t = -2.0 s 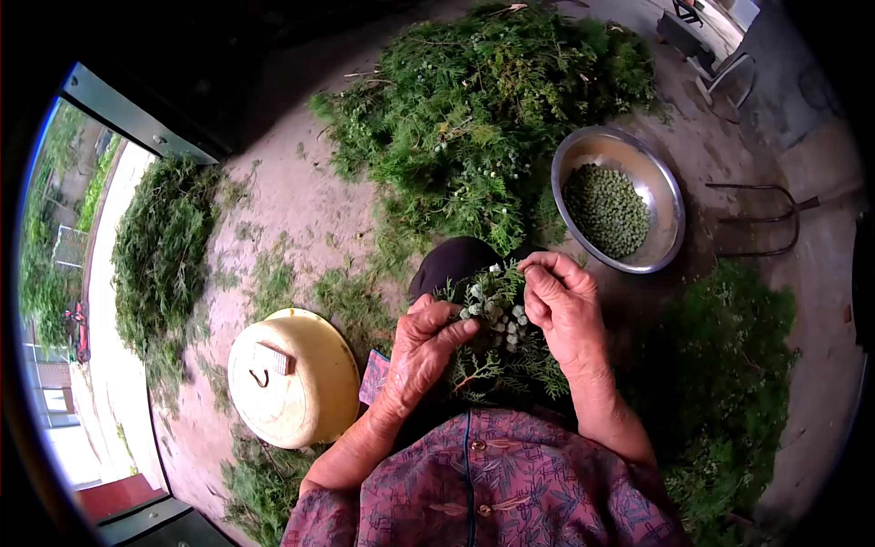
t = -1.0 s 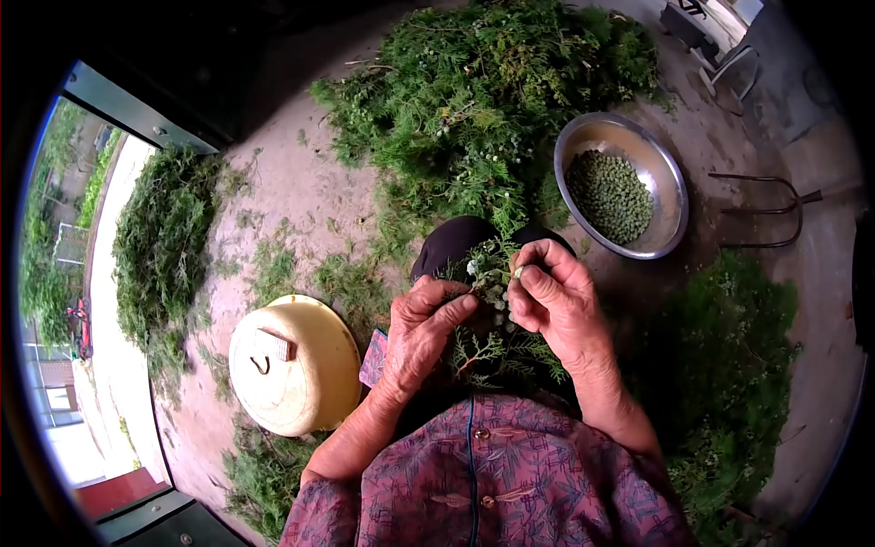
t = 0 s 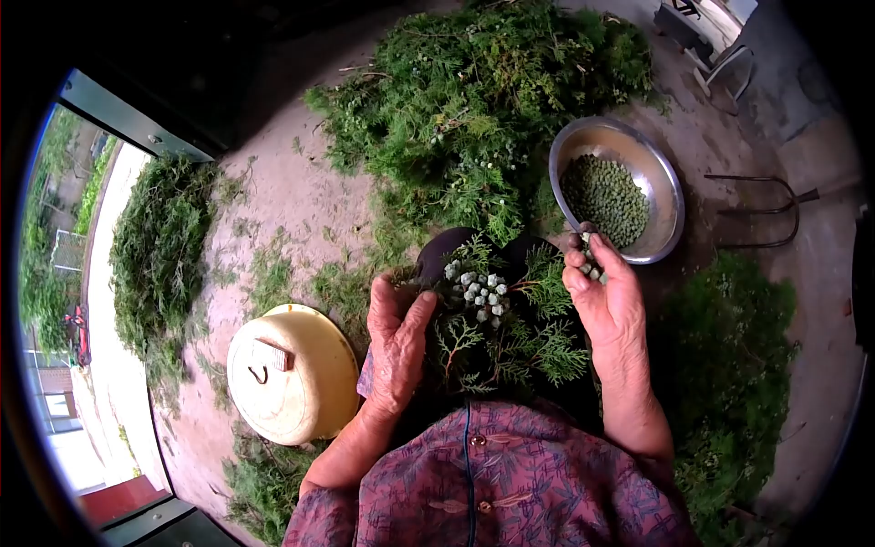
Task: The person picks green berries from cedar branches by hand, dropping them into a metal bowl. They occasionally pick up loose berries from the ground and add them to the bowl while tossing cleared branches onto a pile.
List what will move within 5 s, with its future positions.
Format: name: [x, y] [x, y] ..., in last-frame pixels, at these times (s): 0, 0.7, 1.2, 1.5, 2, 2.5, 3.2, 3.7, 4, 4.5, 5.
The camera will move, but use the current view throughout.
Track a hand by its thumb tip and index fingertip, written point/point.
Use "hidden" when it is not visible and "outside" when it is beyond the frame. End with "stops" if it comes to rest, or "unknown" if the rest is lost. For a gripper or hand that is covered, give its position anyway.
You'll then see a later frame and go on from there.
cedar branch with green berries: [499, 317] [499, 317] [488, 311] [476, 310] [458, 303] [451, 307] [454, 288] [461, 289] [467, 292] stops
left hand: [427, 293]/[427, 284] [481, 338]/[476, 314] [452, 337]/[437, 309] [431, 325]/[435, 313] [423, 311]/[422, 309] [423, 321]/[424, 316] [419, 301]/[414, 300] [423, 309]/[427, 303] [432, 306]/[439, 295] [437, 311]/[442, 298] [443, 306]/[444, 299]
right hand: [597, 236]/[586, 229] [696, 204]/[685, 195] [508, 321]/[499, 310] [479, 343]/[468, 331] [436, 333]/[444, 315] [463, 327]/[455, 314] [450, 303]/[453, 291] [477, 289]/[468, 287] [468, 305]/[462, 308] [474, 297]/[462, 297] [515, 289]/[509, 286]

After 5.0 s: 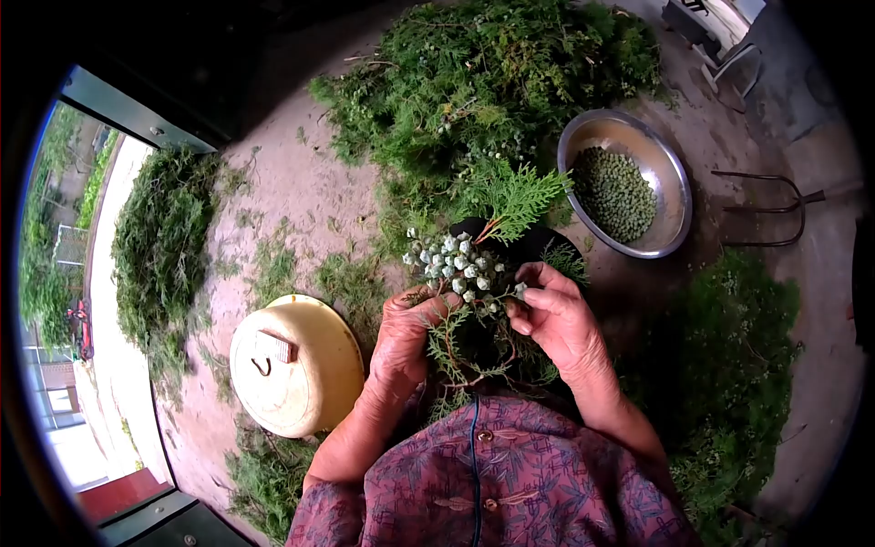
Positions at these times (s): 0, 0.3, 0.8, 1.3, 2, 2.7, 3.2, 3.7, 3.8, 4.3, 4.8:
cedar branch with green berries: [479, 287] [484, 286] [476, 283] [483, 284] [487, 286] [493, 288] [490, 290] [493, 292] [491, 292] [517, 299] [526, 295]
left hand: [453, 298]/[455, 291] [460, 296]/[462, 292] [452, 287]/[451, 283] [450, 291]/[455, 287] [462, 291]/[470, 286] [469, 296]/[477, 294] [459, 295]/[468, 292] [462, 297]/[467, 294] [458, 291]/[463, 290] [463, 290]/[471, 283] [467, 285]/[467, 285]
right hand: [528, 282]/[522, 279] [488, 303]/[496, 287] [512, 298]/[502, 302] [483, 312]/[480, 311] [487, 308]/[479, 277] [486, 306]/[484, 293] [511, 303]/[499, 292] [504, 312]/[501, 298] [512, 319]/[510, 307] [626, 249]/[599, 238] [725, 177]/[704, 172]

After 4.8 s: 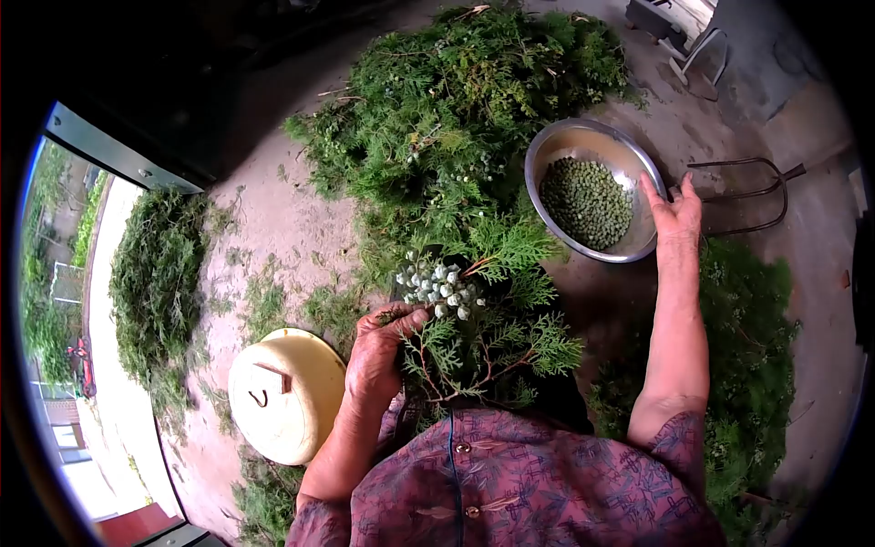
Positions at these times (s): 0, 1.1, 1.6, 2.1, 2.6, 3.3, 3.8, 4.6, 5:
cedar branch with green berries: [479, 315] [452, 319] [458, 330] [458, 338] [458, 330] [455, 329] [449, 314] [463, 306] [454, 311]
left hand: [421, 310]/[423, 310] [433, 329]/[439, 320] [443, 336]/[446, 332] [447, 341]/[451, 333] [440, 334]/[444, 333] [437, 324]/[442, 325] [415, 316]/[418, 307] [406, 308]/[414, 299] [425, 314]/[430, 305]
right hand: [687, 170]/[665, 168] [448, 321]/[451, 271] [455, 323]/[442, 301] [463, 331]/[449, 310] [472, 320]/[469, 302] [463, 305]/[461, 289] [495, 303]/[477, 288] [582, 215]/[561, 210] [465, 279]/[448, 287]

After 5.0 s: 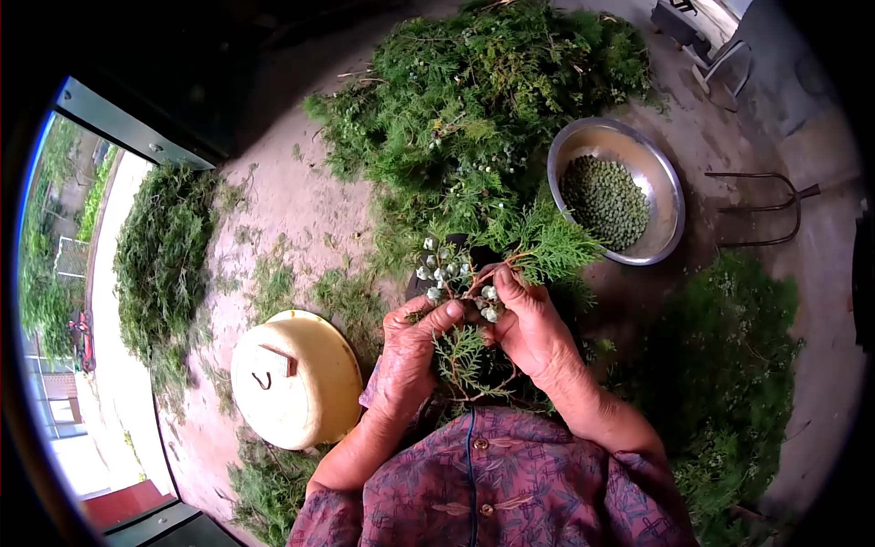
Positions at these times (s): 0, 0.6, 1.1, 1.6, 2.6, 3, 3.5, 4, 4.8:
cedar branch with green berries: [485, 304] [498, 319] [510, 312] [516, 315] [490, 334] [489, 341] [492, 331] stops
left hand: [456, 305]/[459, 296] [477, 324]/[453, 304] [468, 314]/[472, 312] [446, 302]/[449, 301] [484, 328]/[483, 316] [473, 329]/[471, 320] [481, 315]/[479, 311] stops
right hand: [501, 272]/[480, 279] [501, 325]/[507, 315] [570, 316]/[567, 312] [691, 213]/[679, 203] [493, 303]/[492, 294] [487, 308]/[479, 297] [516, 291]/[514, 287] [517, 296]/[507, 297] [503, 321]/[503, 307]

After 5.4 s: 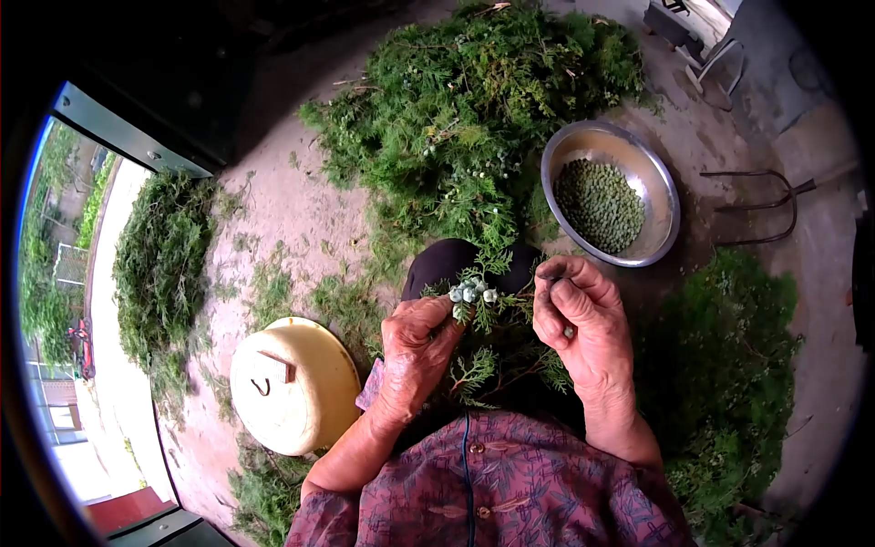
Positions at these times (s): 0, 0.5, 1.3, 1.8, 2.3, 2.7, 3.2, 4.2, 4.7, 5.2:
cedar branch with green berries: [492, 328] [489, 336] [488, 336] [482, 334] [491, 337] [493, 339] [492, 342] [522, 328] [495, 350] [516, 330]
left hand: [455, 319]/[455, 309] [463, 335]/[468, 316] [457, 347]/[471, 331] [471, 347]/[479, 326] [490, 352]/[493, 341] [489, 356]/[494, 343] [479, 347]/[484, 332] [479, 329]/[488, 309] [489, 322]/[489, 311] [490, 344]/[504, 331]
right hand: [561, 287]/[544, 270] [500, 310]/[505, 296] [497, 344]/[490, 312] [472, 346]/[486, 322] [501, 311]/[510, 307] [512, 304]/[518, 297] [504, 347]/[502, 328] [703, 185]/[680, 173] [503, 333]/[504, 304] [627, 206]/[606, 207]

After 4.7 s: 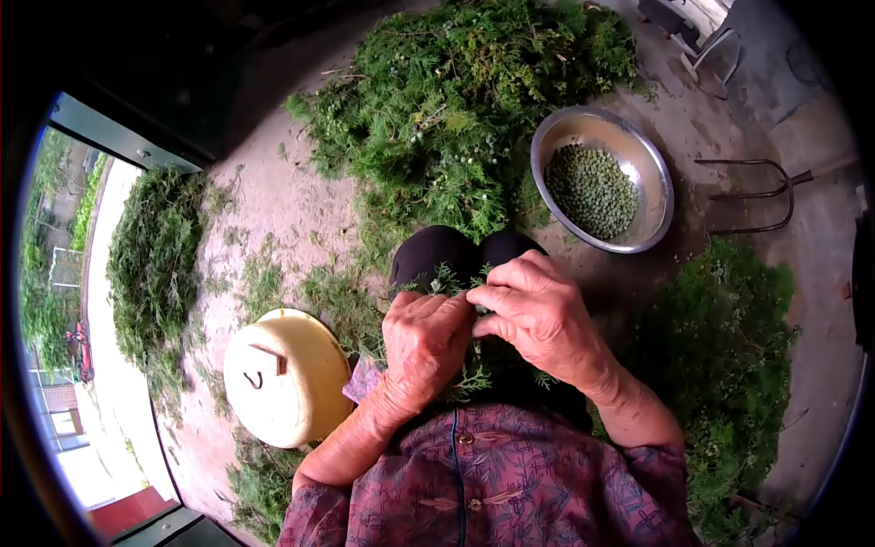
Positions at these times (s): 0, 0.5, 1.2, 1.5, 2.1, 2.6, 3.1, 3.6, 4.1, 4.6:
cedar branch with green berries: [476, 342] [497, 320] [490, 340] [497, 339] [490, 331] [496, 338] [485, 319] [482, 318] [456, 330] [447, 327]
left hand: [471, 313]/[470, 301] [471, 335]/[485, 322] [484, 361]/[499, 344] [484, 347]/[488, 336] [471, 332]/[468, 317] [460, 342]/[458, 334] [435, 319]/[427, 298] [430, 322]/[426, 293] [465, 367]/[482, 343] [389, 365]/[344, 322]
right hand: [483, 324]/[482, 295] [616, 191]/[594, 192] [500, 335]/[489, 324] [501, 324]/[492, 313] [492, 275]/[484, 268] [477, 317]/[452, 287] [514, 260]/[503, 252] [605, 174]/[603, 159] [442, 306]/[430, 293] [618, 180]/[625, 157]

